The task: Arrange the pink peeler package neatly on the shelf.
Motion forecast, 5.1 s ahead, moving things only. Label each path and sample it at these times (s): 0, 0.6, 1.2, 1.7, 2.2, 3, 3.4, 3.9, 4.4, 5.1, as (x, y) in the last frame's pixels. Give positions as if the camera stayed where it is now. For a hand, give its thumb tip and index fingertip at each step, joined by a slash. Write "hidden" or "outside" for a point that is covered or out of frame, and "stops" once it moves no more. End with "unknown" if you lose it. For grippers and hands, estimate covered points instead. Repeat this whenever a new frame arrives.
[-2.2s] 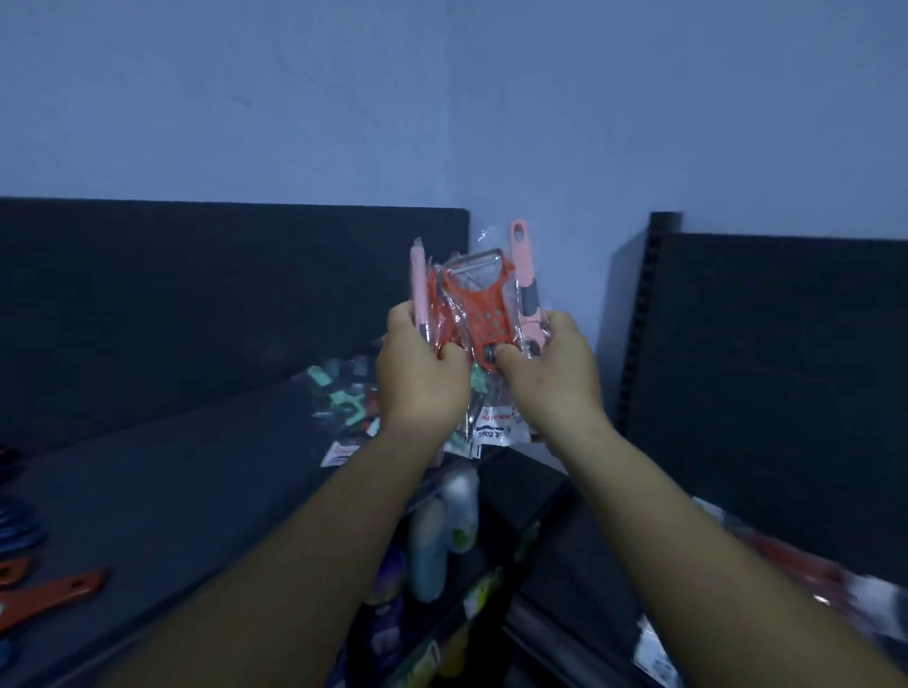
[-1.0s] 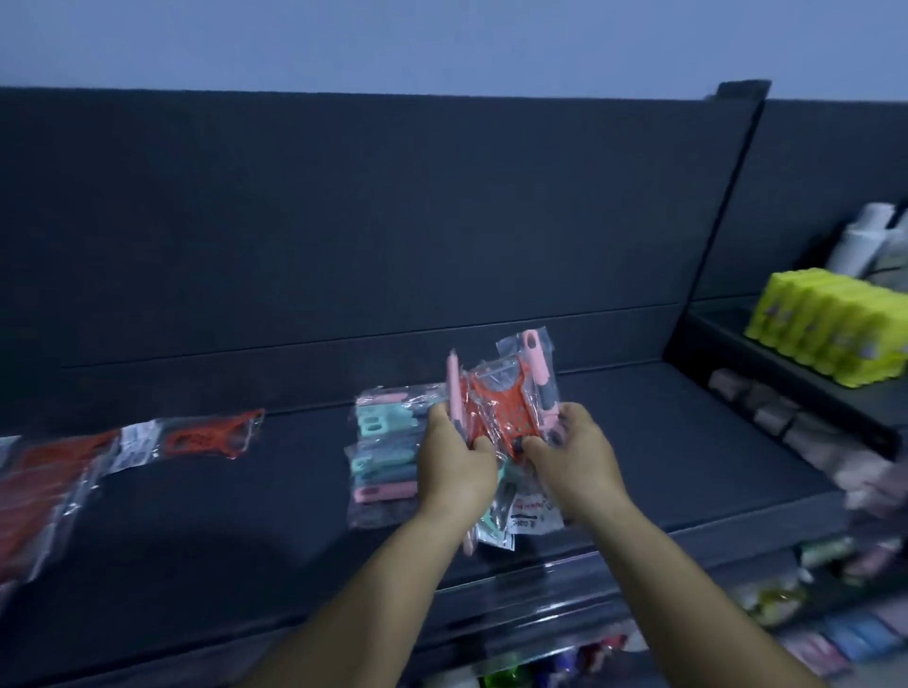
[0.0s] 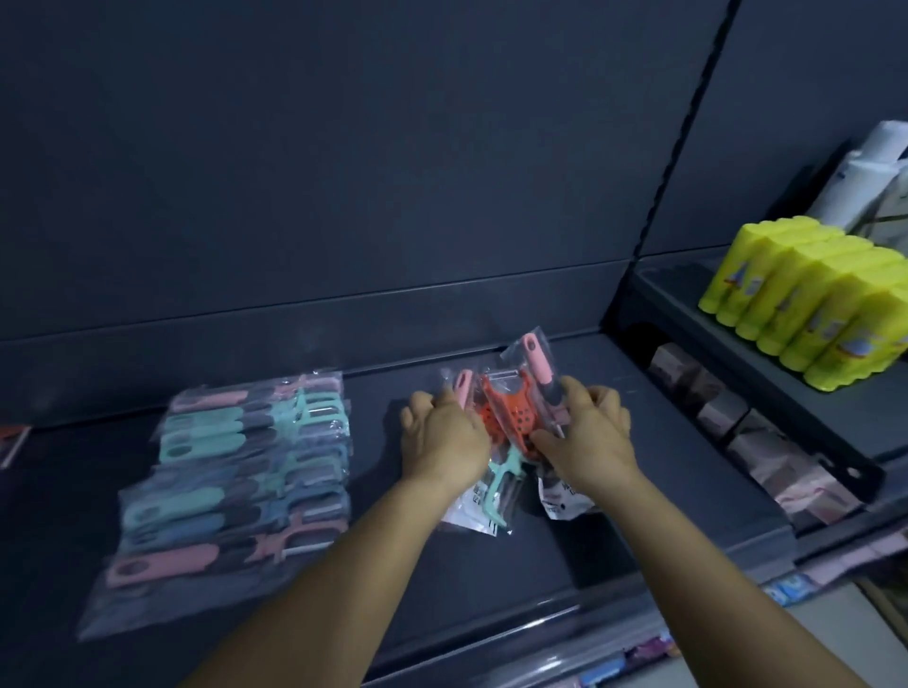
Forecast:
pink peeler package: (460, 394) (408, 449) stops
pink peeler package: (545, 380) hidden hidden hidden hidden hidden hidden hidden hidden (558, 439)
orange peeler packages: (491, 418) (492, 415) (492, 413) (423, 392) (123, 452) outside outside outside outside outside
orange peeler package: (519, 418) (537, 423) (543, 423) (485, 401) (207, 462) outside outside outside outside outside
left hand: (464, 409)/(446, 386) (506, 432)/(471, 415) (506, 427)/(484, 433) (426, 380)/(412, 382) (87, 467)/(84, 468) outside outside outside outside outside/(40, 501)
right hand: (535, 432)/(556, 383) (537, 429)/(556, 390) (552, 431)/(562, 426) (483, 387)/(495, 383) (166, 468)/(215, 374) outside outside outside outside (23, 585)/(85, 507)

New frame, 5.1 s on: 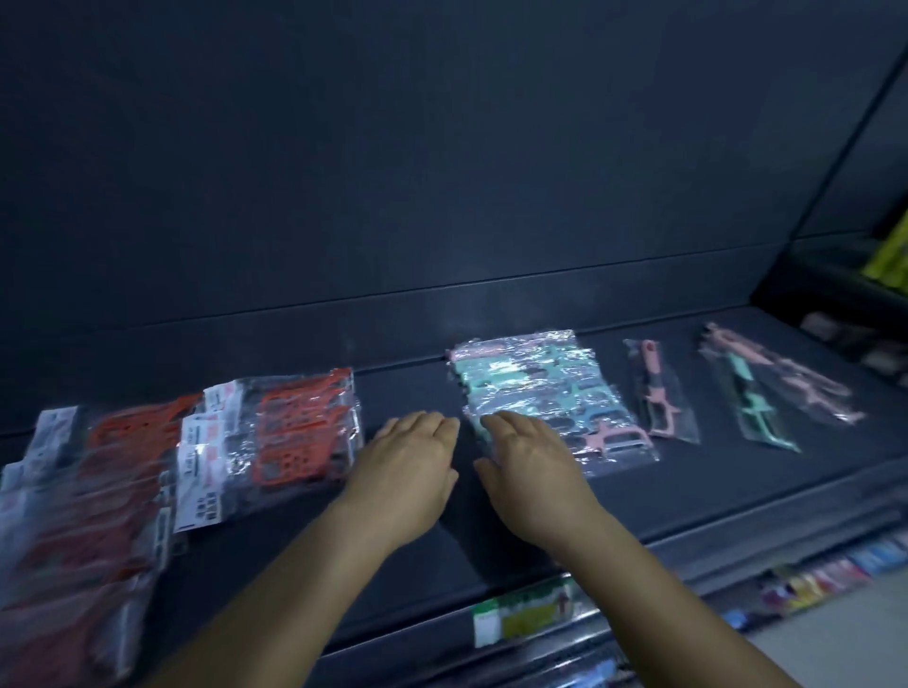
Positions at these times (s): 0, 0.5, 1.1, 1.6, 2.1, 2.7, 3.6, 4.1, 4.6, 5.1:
pink peeler package: (657, 389) (657, 389) (716, 405) (700, 414) (747, 407) (746, 416) (672, 387) (614, 451) (589, 434) (600, 491)
green peeler package: (752, 397) (752, 397) (765, 390) (758, 394) (773, 389) (759, 429) (693, 453) (646, 471) (615, 466) (615, 466)
left hand: (462, 456)/(464, 398) (673, 414)/(664, 368) (726, 403)/(745, 384) (706, 404)/(737, 394) (738, 392)/(745, 391) (751, 390)/(768, 391) (667, 387)/(685, 383) (628, 466)/(628, 468) (586, 435)/(582, 420) (600, 497)/(594, 462)
right hand: (473, 451)/(479, 406) (680, 408)/(664, 385) (795, 397)/(753, 377) (778, 408)/(753, 384) (803, 385)/(776, 388) (806, 400)/(776, 384) (759, 355)/(752, 369) (661, 455)/(673, 460) (656, 423)/(644, 421) (665, 461)/(660, 465)

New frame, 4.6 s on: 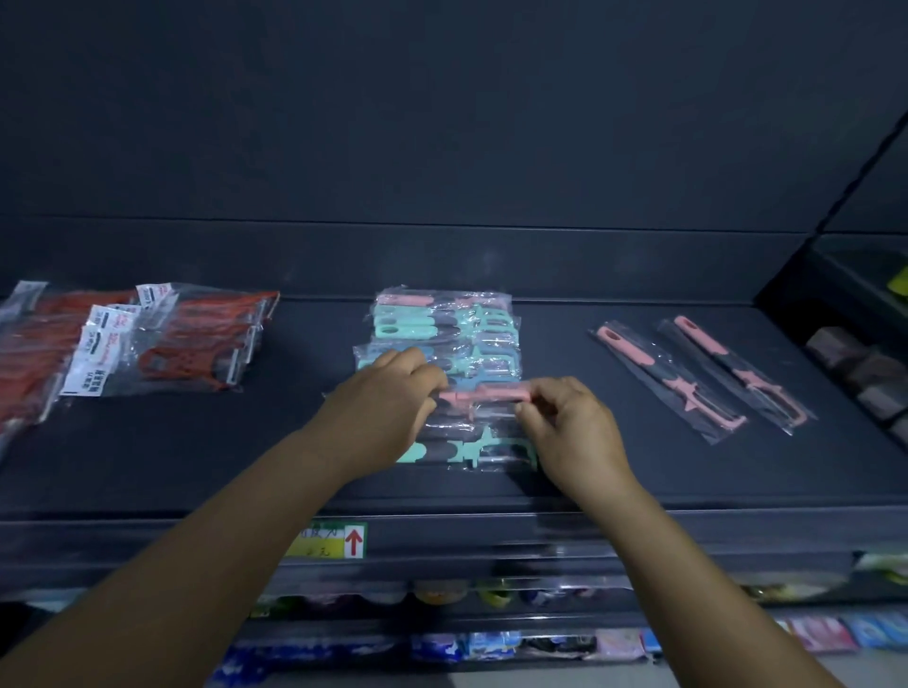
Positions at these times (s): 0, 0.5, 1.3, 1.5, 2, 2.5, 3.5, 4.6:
pink peeler package: (454, 396) (449, 454) (445, 440) (451, 444) (435, 440) stops
pink peeler package: (667, 377) (667, 377) (667, 377) (667, 377) (667, 377) (671, 380) (725, 362) (675, 375)
pink peeler package: (738, 369) (738, 369) (738, 369) (738, 369) (738, 369) (736, 363) (725, 384) (671, 390)
left hand: (434, 393)/(444, 379) (432, 458)/(448, 424) (408, 472)/(429, 416) (408, 480)/(435, 433) (625, 417)/(648, 370) (656, 363)/(680, 351) (692, 347)/(702, 344) (602, 397)/(627, 379)
right hand: (520, 399)/(512, 395) (525, 442)/(523, 445) (523, 433)/(530, 436) (520, 434)/(525, 424) (638, 414)/(633, 381) (771, 387)/(751, 376) (767, 357)/(751, 356) (725, 397)/(720, 366)

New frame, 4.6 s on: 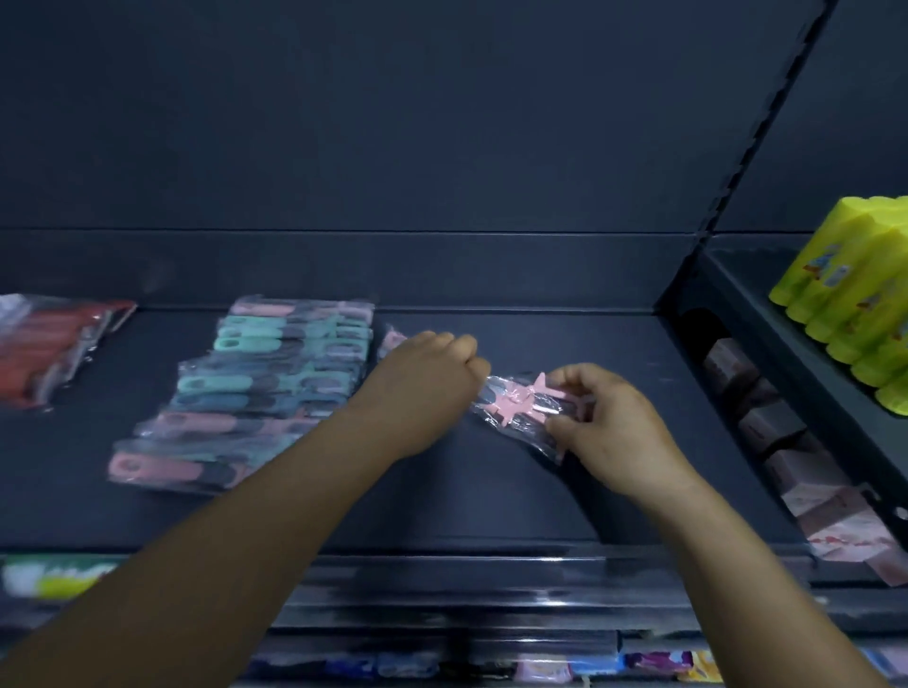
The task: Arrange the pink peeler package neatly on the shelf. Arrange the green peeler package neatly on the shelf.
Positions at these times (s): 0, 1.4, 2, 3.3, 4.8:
pink peeler package: (497, 399) (214, 496) (214, 487) hidden hidden
pink peeler package: (508, 413) (208, 518) (206, 516) hidden hidden
left hand: (430, 420)/(451, 402) (191, 508)/(209, 483) (167, 503)/(170, 451) outside outside
right hand: (552, 424)/(543, 389) (287, 493)/(303, 478) (294, 501)/(316, 484) outside outside

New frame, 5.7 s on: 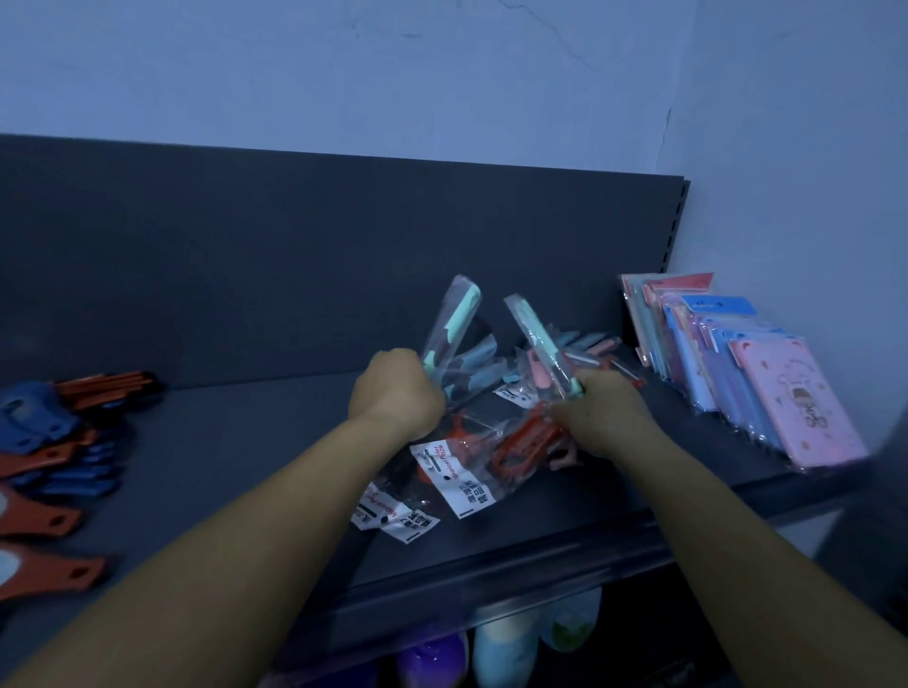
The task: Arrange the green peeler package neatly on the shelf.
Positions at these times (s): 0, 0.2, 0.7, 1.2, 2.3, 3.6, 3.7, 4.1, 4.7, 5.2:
green peeler package: (445, 338) (424, 325) (463, 306) outside hidden hidden hidden hidden hidden hidden
green peeler package: (546, 352) (551, 347) (631, 310) hidden hidden hidden hidden hidden hidden hidden
blue peeler packages: (471, 372) (451, 369) (520, 343) outside hidden hidden hidden hidden hidden hidden
orange peeler package: (516, 450) (515, 451) (549, 427) outside hidden hidden hidden hidden hidden hidden
left hand: (432, 384)/(419, 381) (414, 373)/(399, 370) (476, 358)/(473, 361) outside unknown
right hand: (547, 403)/(552, 406) (555, 401)/(559, 398) (598, 365)/(608, 376) outside unknown

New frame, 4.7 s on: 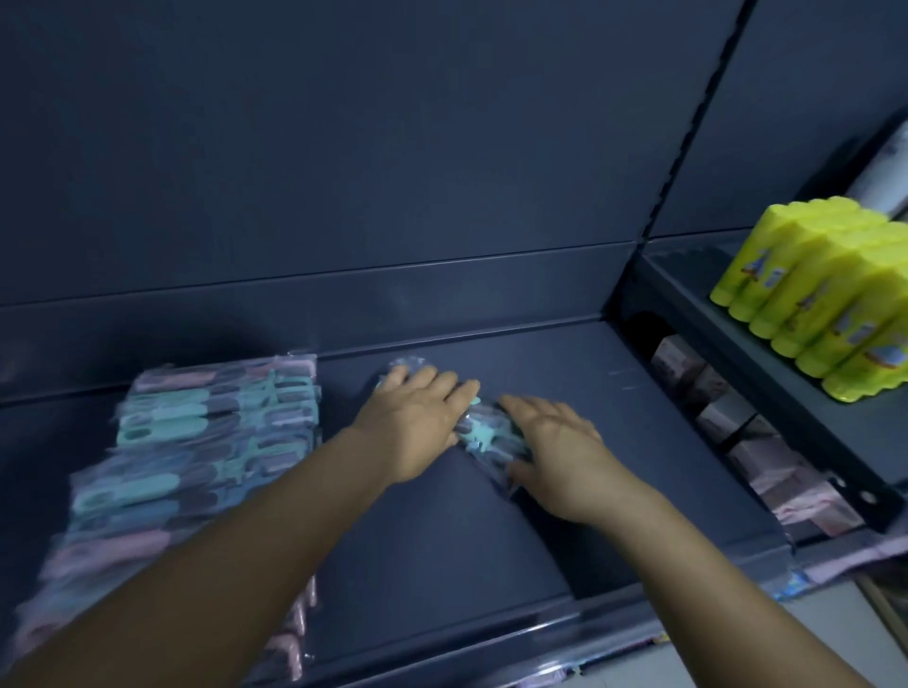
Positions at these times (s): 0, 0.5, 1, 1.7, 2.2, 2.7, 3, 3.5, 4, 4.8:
green peeler package: (471, 430) (476, 377) (478, 337) (469, 388) (459, 408) (468, 429) (473, 447) stops
green peeler package: (480, 420) (483, 362) (484, 370) (475, 381) (465, 396) (471, 407) (468, 421) stops
blue peeler packages: hidden hidden (481, 394) (452, 368) (452, 370) (468, 372) (468, 378) (469, 383) (464, 385) (466, 358)
left hand: (463, 421)/(480, 365) (473, 372)/(456, 352) (430, 357)/(428, 337) (428, 407)/(432, 378) (422, 410)/(446, 386) (468, 397)/(463, 366) (434, 383)/(443, 370) (423, 397)/(435, 389) (426, 400)/(438, 383) (434, 371)/(440, 348)
right hand: (500, 459)/(497, 383) (528, 397)/(564, 338) (526, 383)/(554, 325) (537, 408)/(527, 378) (547, 407)/(529, 388) (544, 395)/(534, 370) (545, 391)/(539, 387) (532, 384)/(533, 383) (528, 385)/(525, 379) (525, 342)/(526, 328)

